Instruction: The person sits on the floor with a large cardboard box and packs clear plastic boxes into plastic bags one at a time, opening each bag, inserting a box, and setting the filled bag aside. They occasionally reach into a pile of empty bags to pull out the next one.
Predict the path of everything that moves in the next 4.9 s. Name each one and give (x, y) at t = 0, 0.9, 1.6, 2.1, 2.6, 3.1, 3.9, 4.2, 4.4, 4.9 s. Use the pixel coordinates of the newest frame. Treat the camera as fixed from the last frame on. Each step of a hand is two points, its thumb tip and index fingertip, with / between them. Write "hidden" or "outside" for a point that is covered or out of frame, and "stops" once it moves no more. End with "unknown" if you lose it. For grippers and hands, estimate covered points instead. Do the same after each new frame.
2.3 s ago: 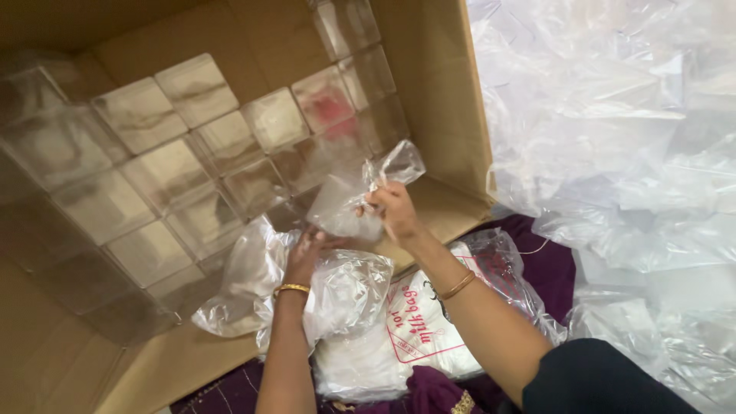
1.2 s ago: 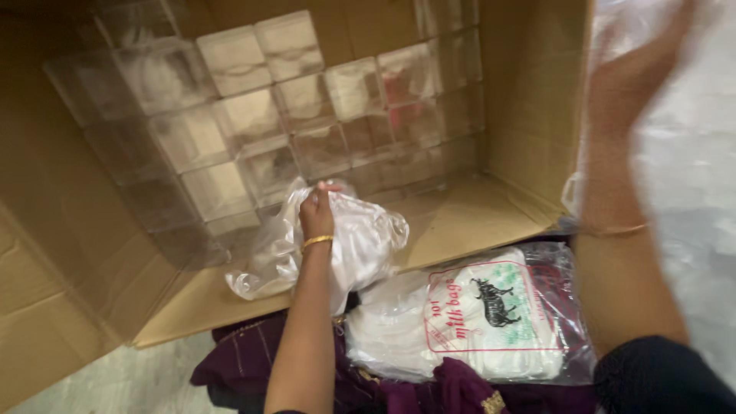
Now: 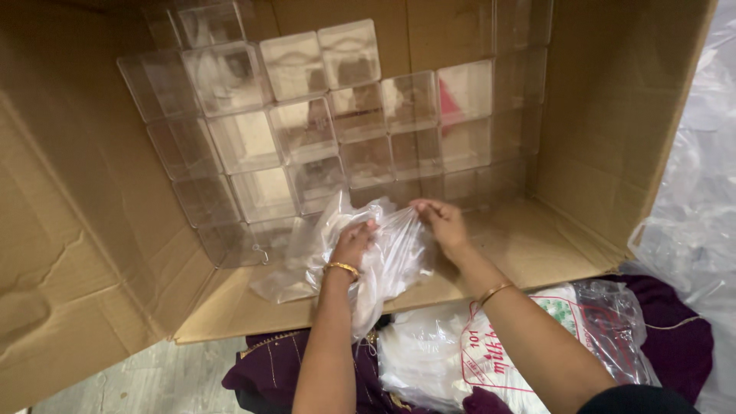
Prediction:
bunch of clear plastic bags: (351, 259) (297, 187) (301, 219) (307, 243) (302, 233) (296, 228) (347, 213) (345, 207) (347, 207) (345, 191)
clear plastic box: (350, 54) (350, 54) (326, 134) (333, 152) (388, 177) (407, 263) (447, 196) stops
clear plastic bag: hidden (321, 137) (350, 96) (347, 123) (433, 213) (398, 258) (453, 174) stops
left hand: (373, 221)/(382, 227) (260, 106)/(256, 79) (256, 125)/(264, 125) (270, 146)/(272, 147) (347, 139)/(349, 141) (383, 152)/(379, 158) (312, 141)/(338, 141) (332, 141)/(337, 138) (342, 138)/(349, 141) (315, 107)/(331, 123)
right hand: (415, 205)/(407, 204) (328, 64)/(309, 46) (321, 110)/(324, 109) (310, 128)/(311, 125) (390, 145)/(373, 148) (395, 187)/(372, 194) (368, 157)/(366, 144) (372, 142)/(370, 141) (374, 122)/(368, 120) (387, 112)/(385, 121)

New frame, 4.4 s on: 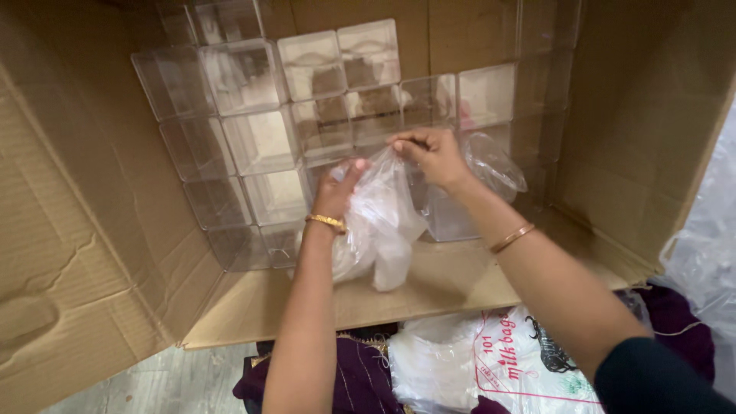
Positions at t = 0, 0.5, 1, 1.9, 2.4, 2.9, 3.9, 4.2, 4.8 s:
bunch of clear plastic bags: (366, 230) (365, 216) (351, 151) (353, 160) (342, 146) (372, 172) (364, 198) (340, 182) (398, 187)
clear plastic box: (368, 54) (368, 54) (368, 54) (378, 50) (383, 55) (414, 102) (433, 139) (439, 226) (508, 215)
clear plastic bag: (385, 201) (386, 193) (384, 92) (398, 115) (389, 88) (424, 127) (438, 153) (443, 206) (514, 199)
left hand: (363, 161)/(369, 163) (338, 131)/(352, 146) (351, 50)/(340, 45) (344, 49)/(326, 17) (346, 17)/outside (379, 65)/(384, 60) (417, 63)/(417, 79) (443, 104)/(435, 98) (416, 74)/(436, 87)
right hand: (397, 147)/(390, 144) (410, 137)/(408, 146) outside (421, 28)/(405, 2) outside (451, 53)/(441, 50) (466, 63)/(447, 71) (457, 173)/(453, 179) (444, 123)/(436, 96)

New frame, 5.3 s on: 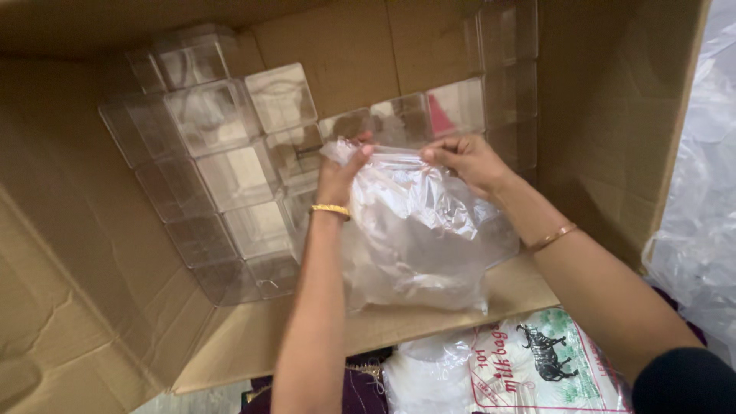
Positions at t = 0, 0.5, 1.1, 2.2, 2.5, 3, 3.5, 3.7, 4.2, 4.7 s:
bunch of clear plastic bags: (385, 236) (399, 239) (393, 232) (381, 211) (363, 212) (371, 221) (369, 235) (375, 233) (368, 220) (369, 211)
clear plastic box: (400, 122) (400, 122) (400, 122) (399, 117) (399, 115) (386, 119) (380, 149) (391, 149) (446, 274) (424, 255)
clear plastic bag: (420, 224) (429, 227) (426, 219) (431, 167) (420, 158) (426, 163) (406, 166) (402, 174) (446, 248) (430, 237)
left hand: (368, 152)/(364, 141) (394, 155)/(397, 141) (393, 147)/(392, 131) (378, 114)/(370, 120) (369, 120)/(366, 91) (343, 96)/(353, 100) (339, 118)/(334, 125) (362, 104)/(359, 107) (373, 114)/(383, 109) (377, 109)/(389, 105)
right hand: (425, 157)/(420, 156) (430, 158)/(427, 150) (422, 152)/(419, 150) (450, 78)/(450, 74) (421, 101)/(415, 71) (422, 93)/(416, 85) (398, 120)/(398, 116) (411, 99)/(394, 113) (445, 238)/(438, 237) (416, 128)/(415, 121)

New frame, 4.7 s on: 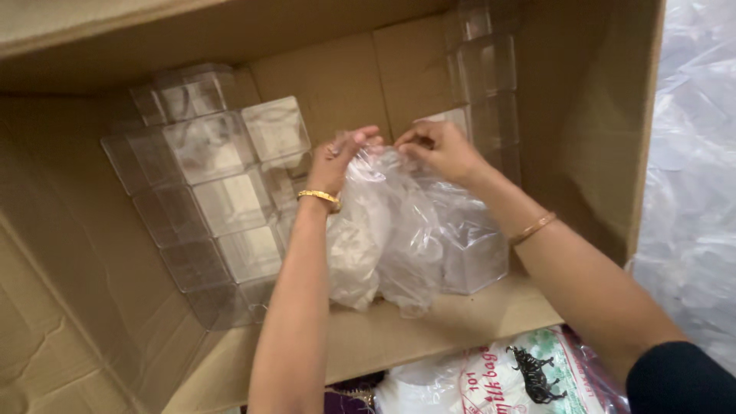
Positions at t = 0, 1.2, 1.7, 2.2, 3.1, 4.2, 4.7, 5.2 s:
bunch of clear plastic bags: (357, 230) (369, 230) (358, 231) (350, 242) (355, 237) (344, 243) (346, 247) (337, 259)
clear plastic box: (443, 130) (443, 130) (440, 137) (445, 158) (451, 175) (471, 292) stops
clear plastic bag: hidden (433, 185) (439, 184) (442, 194) (442, 203) (471, 264) stops
clear plastic bag: hidden hidden hidden hidden hidden (384, 206) (384, 211) (371, 220)
left hand: (363, 135)/(374, 131) (372, 125)/(382, 137) (411, 124)/(405, 122) (411, 134)/(412, 132) (425, 120)/(431, 120) (341, 161)/(345, 136) (346, 154)/(355, 145) (296, 164)/(307, 168)
right hand: (400, 152)/(399, 145) (479, 105)/(468, 117) (467, 121)/(456, 93) (474, 130)/(469, 126) (488, 135)/(441, 151) (390, 153)/(388, 150) (404, 144)/(405, 145) (403, 145)/(410, 162)

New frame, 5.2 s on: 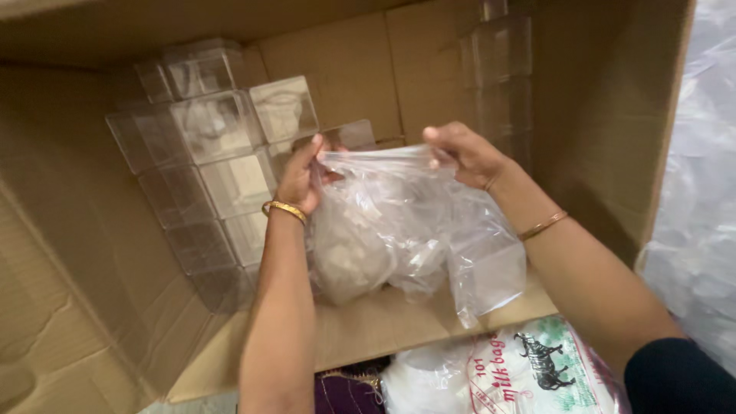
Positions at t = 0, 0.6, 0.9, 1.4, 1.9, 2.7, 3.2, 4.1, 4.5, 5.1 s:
bunch of clear plastic bags: (354, 241) (341, 222) (342, 232) (342, 219) (346, 217) (335, 229) (336, 241) (335, 252) (339, 239) (339, 239)
clear plastic box: (348, 140) (348, 140) (348, 140) (352, 143) (356, 145) (341, 157) (365, 154) (425, 283) stops
clear plastic bag: (391, 201) (390, 182) (394, 190) (389, 182) (382, 191) (369, 187) (394, 181) (421, 256) stops
clear plastic bag: hidden hidden hidden hidden hidden hidden hidden hidden (365, 213) (351, 201)
left hand: (315, 141)/(325, 147) (322, 143)/(335, 144) (336, 168)/(346, 166) (327, 137)/(321, 136) (314, 133)/(314, 116) (285, 123)/(284, 128) (299, 125)/(305, 132) (326, 136)/(332, 112) (318, 161)/(320, 147) (285, 147)/(300, 162)
right hand: (429, 123)/(435, 141) (365, 103)/(359, 101) (370, 113)/(365, 112) (388, 95)/(379, 94) (379, 111)/(370, 102) (324, 125)/(315, 123) (383, 125)/(354, 137) (373, 202)/(370, 156) (354, 177)/(354, 173) (359, 138)/(358, 153)

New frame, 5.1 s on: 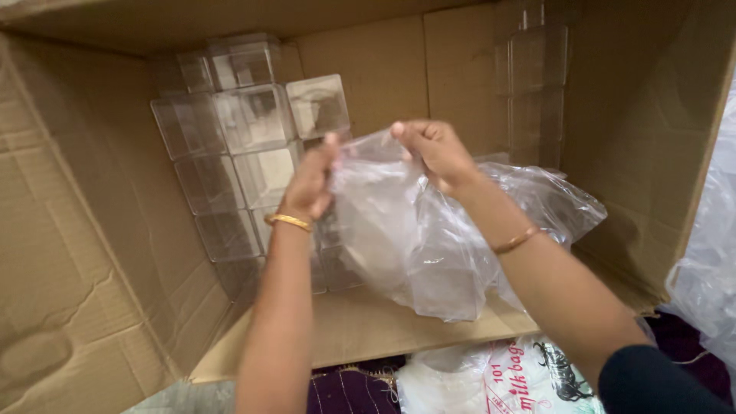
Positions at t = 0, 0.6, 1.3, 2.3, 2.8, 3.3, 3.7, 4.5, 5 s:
bunch of clear plastic bags: (370, 230) (244, 192) (258, 232) (313, 225) (335, 212) (310, 173) (273, 168) (316, 207) (322, 265)
clear plastic box: (254, 118) (256, 115) (280, 157) (458, 296) (457, 307) stops
clear plastic bag: (379, 195) (269, 156) (292, 179) (455, 273) (454, 284) stops
clear plastic box: (267, 176) (267, 176) (267, 176) (267, 176) (267, 176) (267, 176) (276, 170) (317, 199) (349, 229)
left hand: (325, 137)/(338, 152) (208, 113)/(211, 78) (220, 130)/(232, 128) (320, 155)/(336, 139) (321, 172)/(329, 158) (256, 180)/(262, 178) (227, 160)/(228, 144) (269, 188)/(278, 194) (338, 145)/(336, 154)
right hand: (397, 131)/(396, 146) (279, 91)/(259, 64) (283, 108)/(279, 107) (407, 233)/(405, 218) (358, 161)/(353, 161) (359, 136)/(351, 146) (289, 126)/(269, 116) (320, 160)/(317, 163) (359, 213)/(356, 219)

